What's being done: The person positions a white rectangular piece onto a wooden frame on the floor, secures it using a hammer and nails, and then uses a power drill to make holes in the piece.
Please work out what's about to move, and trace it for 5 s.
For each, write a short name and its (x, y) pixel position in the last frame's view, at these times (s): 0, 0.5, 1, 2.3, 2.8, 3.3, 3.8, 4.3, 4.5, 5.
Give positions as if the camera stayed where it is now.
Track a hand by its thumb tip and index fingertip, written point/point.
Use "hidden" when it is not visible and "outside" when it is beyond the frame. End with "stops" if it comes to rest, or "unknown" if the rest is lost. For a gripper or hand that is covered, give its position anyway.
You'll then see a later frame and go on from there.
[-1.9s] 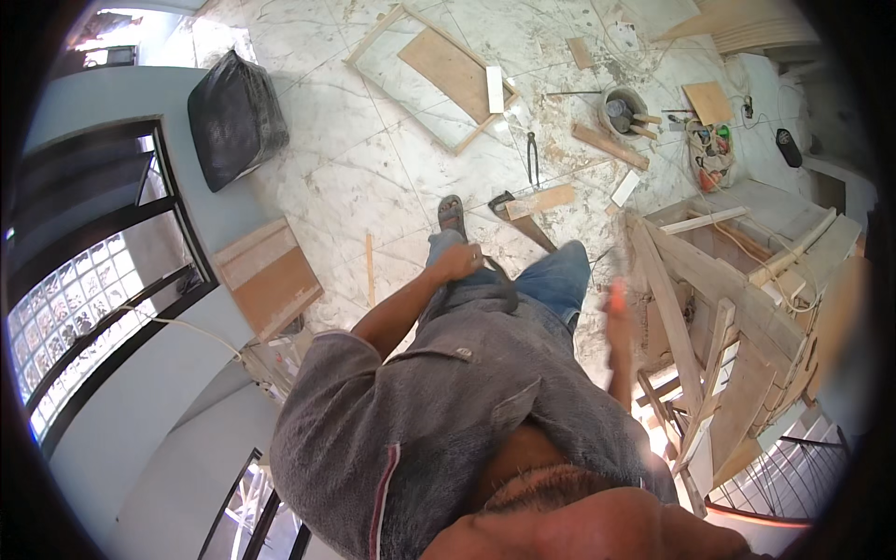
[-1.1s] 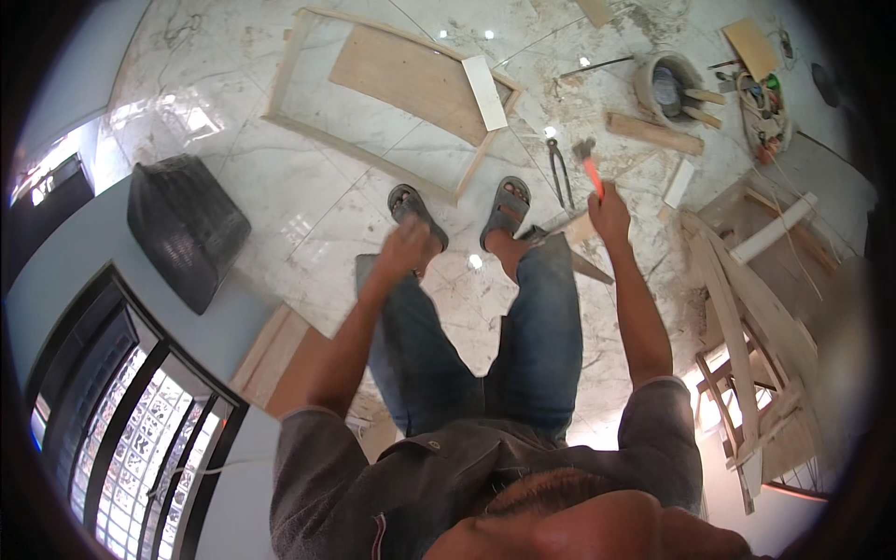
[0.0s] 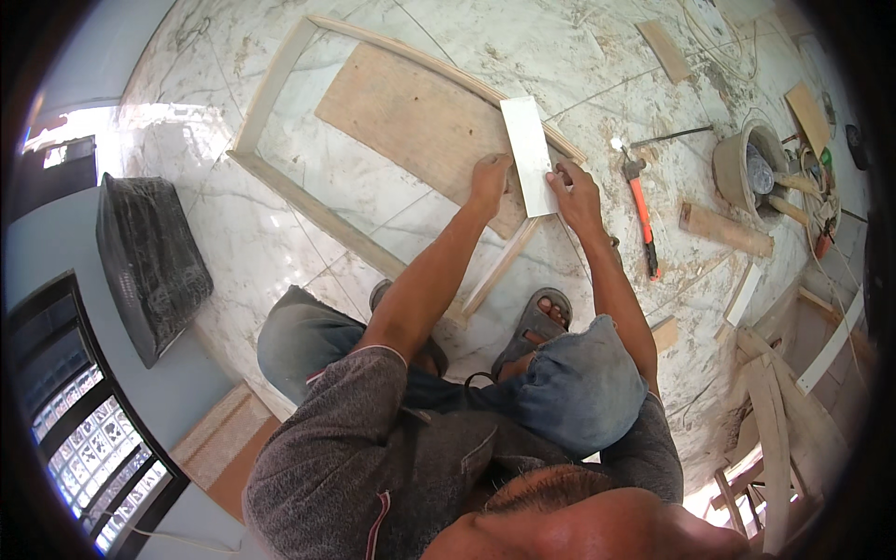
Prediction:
orange-handled claw hammer: (641, 210) (641, 210) (641, 210) (639, 202) (649, 205) (592, 200) (570, 159) (561, 154) (563, 147) (558, 148)
left hand: (507, 156)/(514, 162) (517, 160)/(524, 166) (517, 160)/(522, 170) (506, 120)/(505, 120) (516, 109)/(512, 108) (518, 111)/(513, 110) stops
right hand: (551, 177)/(559, 161) (556, 185)/(559, 170) (558, 183)/(561, 170) (637, 211)/(648, 198) (644, 218)/(639, 213) (587, 232)/(585, 213) (576, 205)/(579, 184) (577, 194)/(579, 171) (579, 193)/(582, 166) (576, 192)/(576, 163)

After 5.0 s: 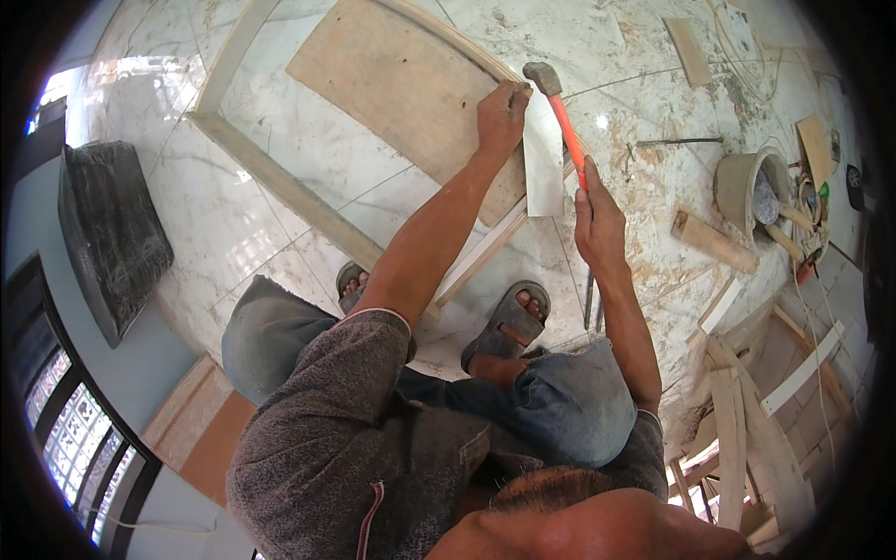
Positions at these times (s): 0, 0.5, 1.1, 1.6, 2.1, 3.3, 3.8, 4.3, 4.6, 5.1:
orange-handled claw hammer: (573, 143) (577, 146) (572, 166) (585, 134) (578, 136) (581, 148) (579, 148) (575, 142) (587, 139) (573, 145)
left hand: (526, 92)/(521, 90) (531, 95)/(523, 92) (536, 128)/(526, 141) (537, 127)/(527, 142) (537, 128)/(527, 143) (543, 129)/(531, 143) (542, 129)/(532, 142) (545, 129)/(535, 140) stops
right hand: (580, 189)/(585, 157) (585, 197)/(590, 168) (579, 210)/(586, 184) (599, 183)/(602, 150) (601, 177)/(601, 144) (588, 193)/(596, 170) (588, 192)/(598, 169) (592, 194)/(601, 165) stops

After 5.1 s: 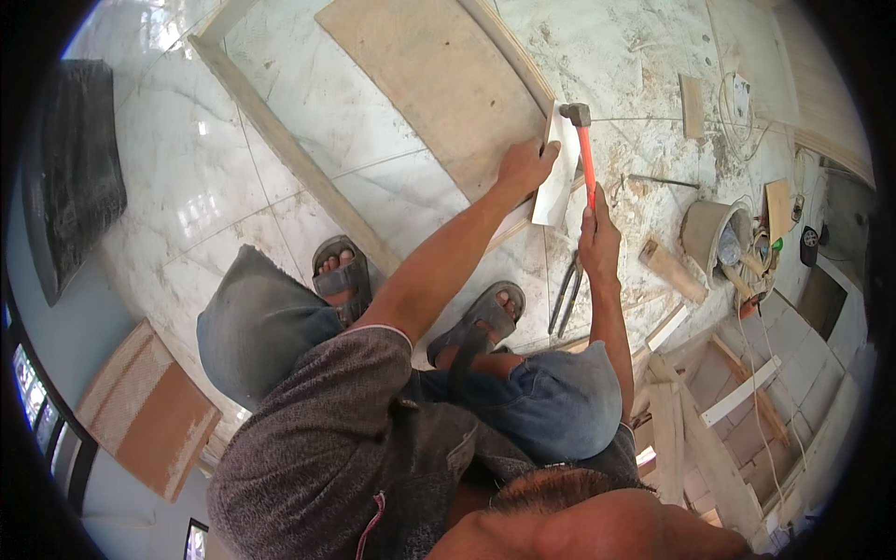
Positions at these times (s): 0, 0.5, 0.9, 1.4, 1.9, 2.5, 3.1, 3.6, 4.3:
orange-handled claw hammer: (588, 168) (608, 158) (605, 169) (582, 167) (597, 174) (609, 227) (590, 224) (615, 235) (600, 260)
left hand: (559, 147)/(540, 154) (555, 145)/(535, 155) (552, 146)/(533, 156) (554, 144)/(537, 154) (554, 146)/(536, 157) (561, 180)/(548, 181) (577, 242)/(563, 233) (578, 229)/(569, 231) (565, 269)/(555, 271)
right hand: (594, 215)/(605, 192) (598, 207)/(611, 183) (592, 211)/(606, 184) (584, 206)/(594, 181) (584, 210)/(596, 185) (563, 254)/(574, 249) (550, 261)/(564, 252) (572, 243)/(583, 238) (565, 281)/(574, 272)

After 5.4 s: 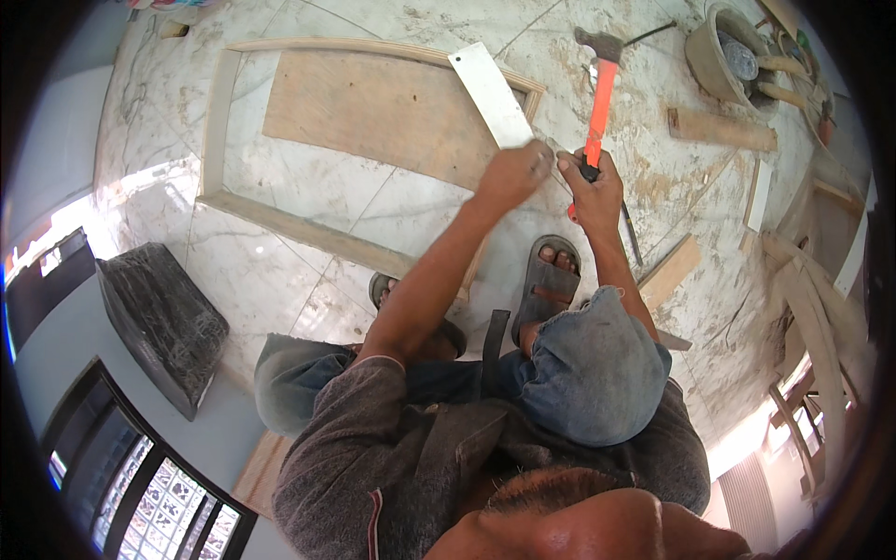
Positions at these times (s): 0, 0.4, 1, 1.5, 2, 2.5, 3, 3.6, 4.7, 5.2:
orange-handled claw hammer: (596, 126) (590, 149) (580, 145) (549, 107) (545, 113) (557, 107) (571, 105) (531, 116) (547, 107) (554, 94)
left hand: (547, 159)/(541, 153) (470, 74)/(464, 72) (485, 71)/(478, 70) (486, 74)/(480, 72) (490, 75)/(483, 74) (488, 77)/(477, 74) (487, 96)/(486, 108) stops
right hand: (563, 162)/(576, 156) (572, 195)/(584, 185) (580, 195)/(584, 174) (570, 158)/(570, 130) (570, 155)/(570, 130) (575, 159)/(575, 134) (579, 159)/(578, 125) (566, 162)/(562, 137) (579, 150)/(577, 125) (583, 152)/(580, 117)

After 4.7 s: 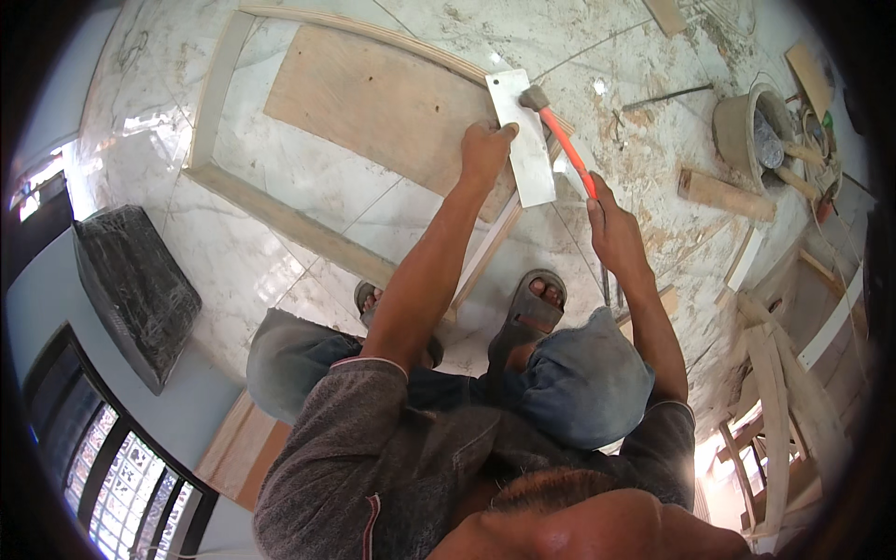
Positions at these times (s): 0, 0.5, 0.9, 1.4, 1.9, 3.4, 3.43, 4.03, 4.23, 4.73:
orange-handled claw hammer: (570, 147) (580, 139) (581, 147) (576, 149) (570, 145) (594, 207) stops
left hand: (514, 128)/(512, 136) (511, 125)/(508, 134) (515, 126)/(511, 136) (513, 124)/(510, 133) (513, 127)/(509, 135) (496, 198)/(495, 197) (495, 199)/(493, 199) (357, 236)/(351, 226) (373, 204)/(365, 202) (292, 75)/(268, 78)
right hand: (595, 204)/(598, 176) (600, 210)/(605, 173) (590, 204)/(594, 174) (587, 202)/(591, 171) (589, 207)/(592, 178) (576, 237)/(574, 232) (577, 238)/(575, 231) (563, 246)/(571, 230) (605, 285)/(611, 276) (539, 216)/(558, 182)

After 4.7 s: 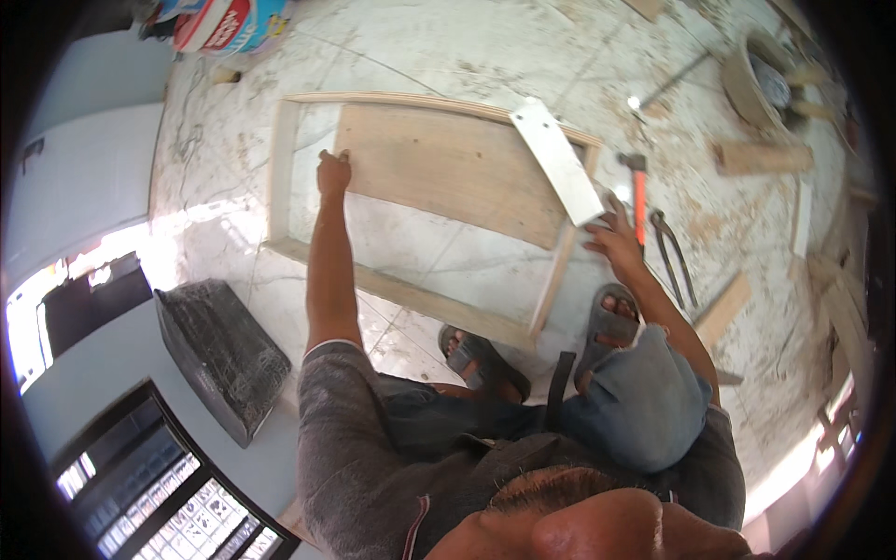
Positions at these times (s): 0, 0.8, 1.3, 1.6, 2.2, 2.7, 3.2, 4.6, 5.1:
left hand: (347, 151)/(326, 156) (356, 153)/(334, 158) (443, 229)/(441, 185) (450, 227)/(447, 187) (450, 214)/(453, 184) (356, 145)/(337, 147) (360, 149)/(352, 146) (377, 172)/(351, 157) (432, 118)/(429, 104)
right hand: (594, 234)/(606, 198) (606, 174)/(601, 159) (597, 166)/(600, 143) (592, 165)/(594, 143) (621, 183)/(616, 170) (587, 251)/(591, 227) (602, 239)/(594, 226) (615, 290)/(614, 278) (551, 270)/(571, 249)

